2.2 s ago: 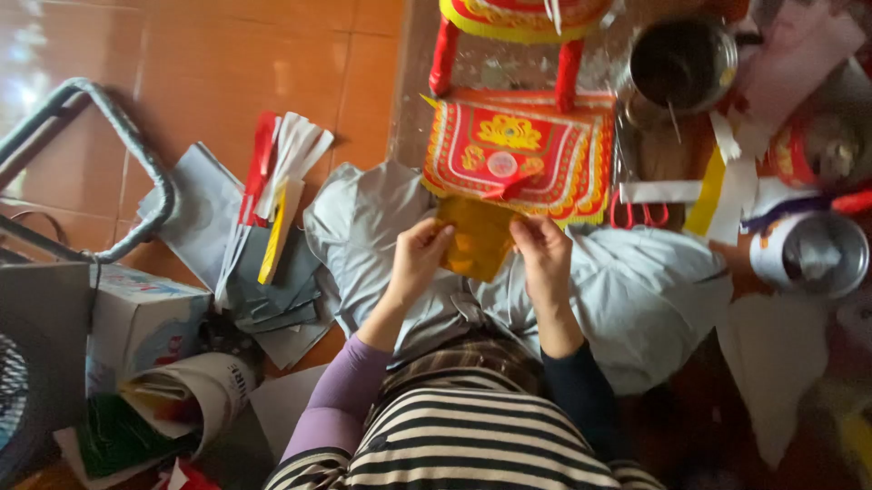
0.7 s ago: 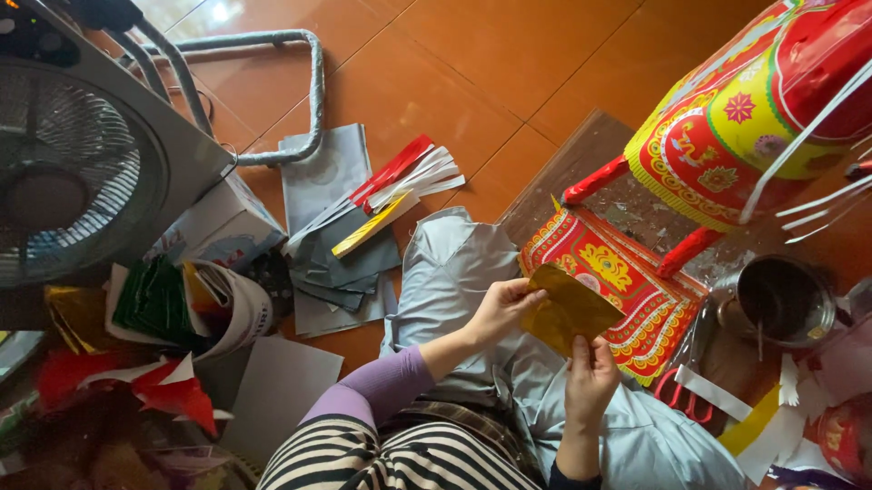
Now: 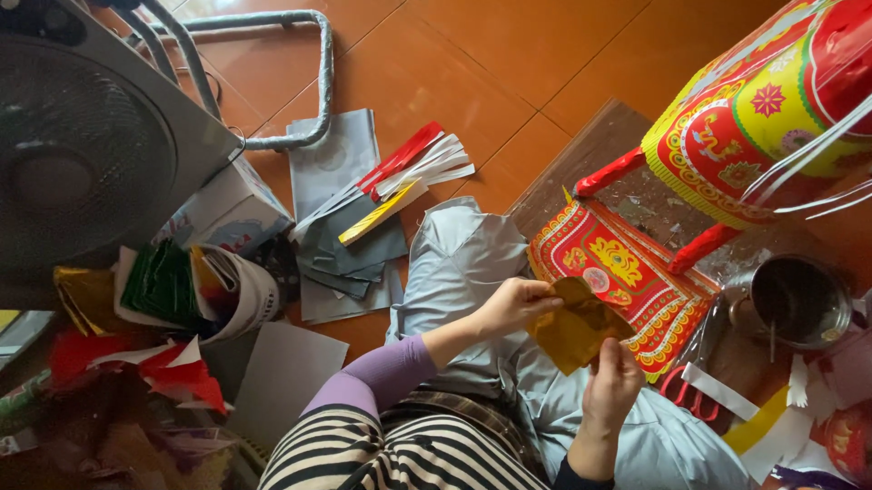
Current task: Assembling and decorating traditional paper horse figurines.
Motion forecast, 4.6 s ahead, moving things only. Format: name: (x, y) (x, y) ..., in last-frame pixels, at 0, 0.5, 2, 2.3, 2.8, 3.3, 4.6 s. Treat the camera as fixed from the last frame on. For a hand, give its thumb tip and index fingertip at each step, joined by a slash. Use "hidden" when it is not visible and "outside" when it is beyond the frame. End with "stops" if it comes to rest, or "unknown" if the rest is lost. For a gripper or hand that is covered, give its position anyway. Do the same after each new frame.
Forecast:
gold foil paper sheet: (578, 325) (580, 335) (557, 326) (549, 341) (558, 344) (568, 332) (550, 343)
left hand: (560, 304)/(550, 310) (566, 314)/(566, 313) (537, 307)/(551, 299) (521, 311)/(535, 315) (521, 313)/(543, 321) (543, 329)/(546, 312) (548, 333)/(551, 329)
right hand: (609, 342)/(603, 369) (633, 341)/(615, 349) (586, 343)/(585, 348) (589, 351)/(589, 345) (593, 357)/(589, 352) (598, 347)/(593, 343) (557, 333)/(563, 328)

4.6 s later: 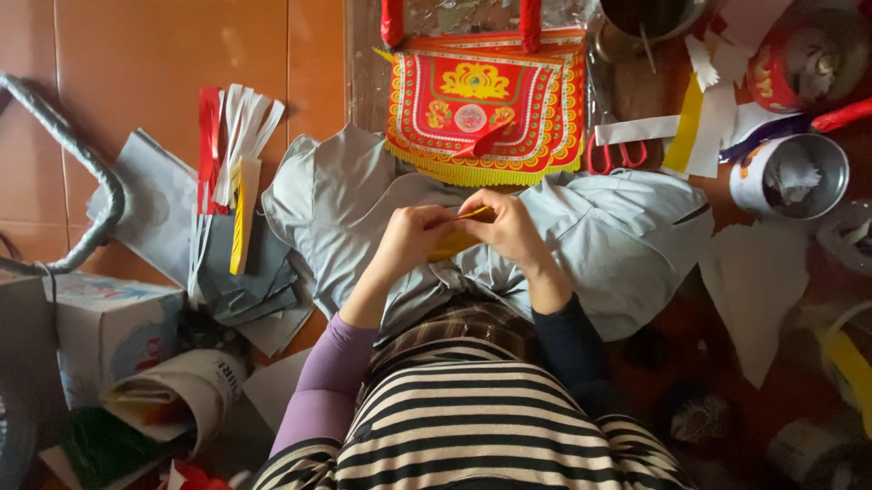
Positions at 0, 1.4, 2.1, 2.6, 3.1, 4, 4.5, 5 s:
gold foil paper sheet: (461, 234) (473, 208) (471, 219) (472, 215) (462, 193) (478, 216) (473, 212) (483, 187)
left hand: (453, 226)/(454, 218) (443, 204)/(444, 184) (441, 203)/(453, 196) (443, 209)/(459, 193) (452, 208)/(439, 164) (462, 209)/(461, 204) (453, 201)/(454, 202) (485, 198)/(492, 187)
right hand: (457, 223)/(459, 212) (505, 181)/(509, 183) (488, 201)/(482, 194) (493, 204)/(483, 203) (479, 205)/(482, 156) (467, 209)/(472, 198) (482, 200)/(483, 202) (626, 229)/(617, 229)

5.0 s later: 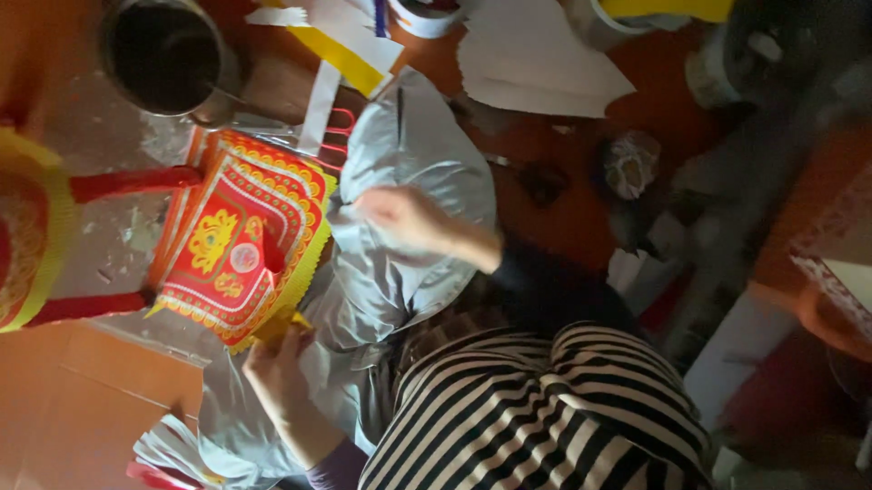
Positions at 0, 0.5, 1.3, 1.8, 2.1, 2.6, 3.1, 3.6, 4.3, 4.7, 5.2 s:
gold foil paper sheet: (279, 327) (249, 347) (196, 381) (195, 385) (189, 373) (212, 367) (188, 399) (214, 476) (212, 454) (205, 443) (216, 418)
black-handled pinking shears: (525, 174) (525, 174) hidden hidden hidden (494, 128) (399, 110) outside outside outside (217, 477)
small clear orange plastic tray: hidden hidden (302, 217) (229, 306) (228, 299) stops
left hand: (290, 329)/(286, 316) (265, 342)/(258, 335) (204, 377)/(201, 371) (209, 380)/(205, 375) (204, 369)/(200, 365) (222, 360)/(216, 356) (199, 392)/(196, 389) (218, 471)/(218, 461) (216, 451)/(213, 438) (209, 437)/(210, 425) (221, 409)/(224, 399)
right hand: (364, 217)/(364, 221) (535, 151)/(541, 146) (301, 278)/(295, 276) (218, 304)/(213, 297) (446, 76)/(449, 70) (534, 162)/(533, 150) (454, 145)/(444, 77) (333, 442)/(302, 428) (322, 441)/(273, 416) (307, 434)/(272, 407) (309, 409)/(266, 378)

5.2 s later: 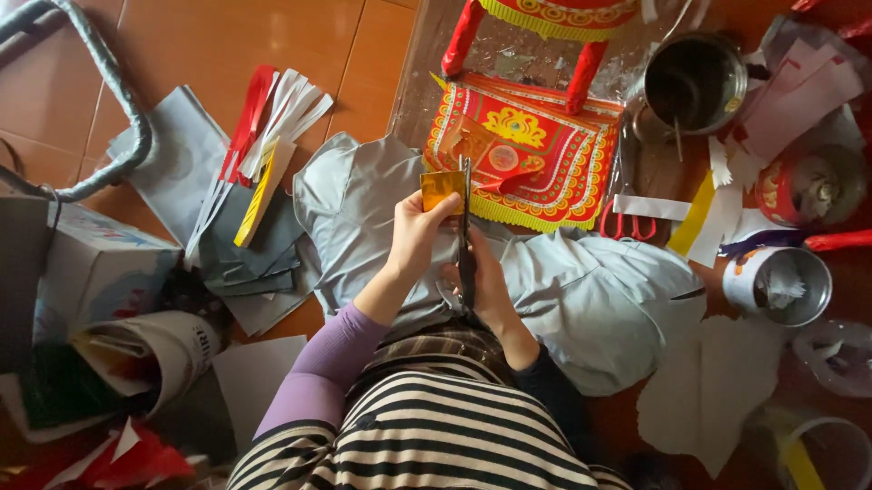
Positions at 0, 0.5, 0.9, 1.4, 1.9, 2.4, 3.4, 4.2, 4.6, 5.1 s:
gold foil paper sheet: (441, 191) (299, 167) (334, 199) (351, 215) (282, 175) (289, 172) (326, 171) (477, 240) (474, 194) (463, 151)
black-handled pinking shears: (466, 234) (347, 197) (364, 183) (366, 194) (361, 220) (353, 209) (376, 175) (505, 214) (515, 181) (492, 207)
left hand: (454, 196)/(458, 196) (314, 169)/(315, 168) (344, 203)/(348, 193) (367, 221)/(366, 202) (277, 161)/(277, 154) (289, 159)/(291, 153) (330, 163)/(329, 157) (487, 228)/(504, 214) (479, 188)/(476, 187) (459, 143)/(459, 143)
right hand: (440, 270)/(462, 225) (341, 236)/(338, 200) (346, 232)/(346, 187) (376, 224)/(362, 180) (360, 264)/(346, 214) (352, 255)/(347, 209) (377, 188)/(372, 181) (495, 240)/(504, 196) (491, 214)/(512, 183) (475, 242)/(491, 204)

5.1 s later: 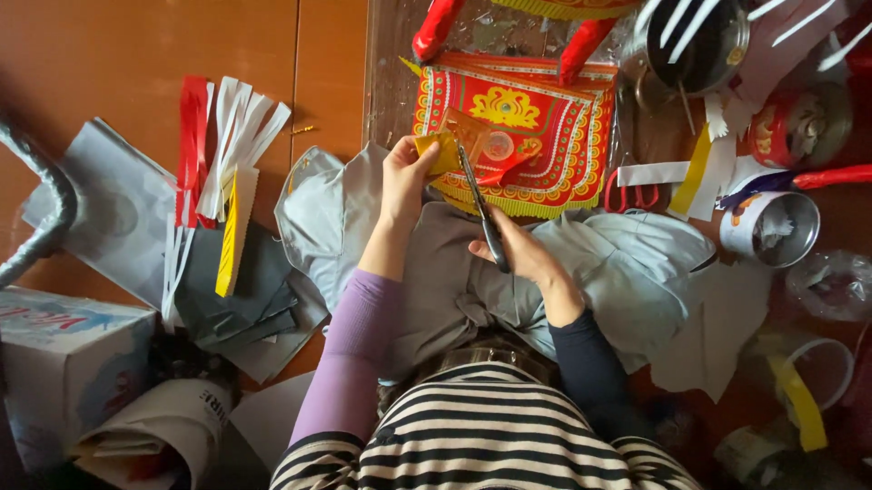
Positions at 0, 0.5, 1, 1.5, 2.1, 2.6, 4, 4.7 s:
left hand: (432, 144)/(432, 142) (431, 142)/(431, 139) (440, 145)/(438, 144) (442, 147)/(441, 146) (437, 154)/(438, 160) (430, 150)/(429, 154) (450, 152)/(448, 153) (444, 153)/(442, 159)
right hand: (470, 249)/(478, 203) (468, 250)/(472, 202) (458, 241)/(470, 189) (459, 233)/(466, 199) (463, 226)/(466, 207) (468, 226)/(468, 203) (459, 224)/(464, 191) (464, 225)/(469, 196)

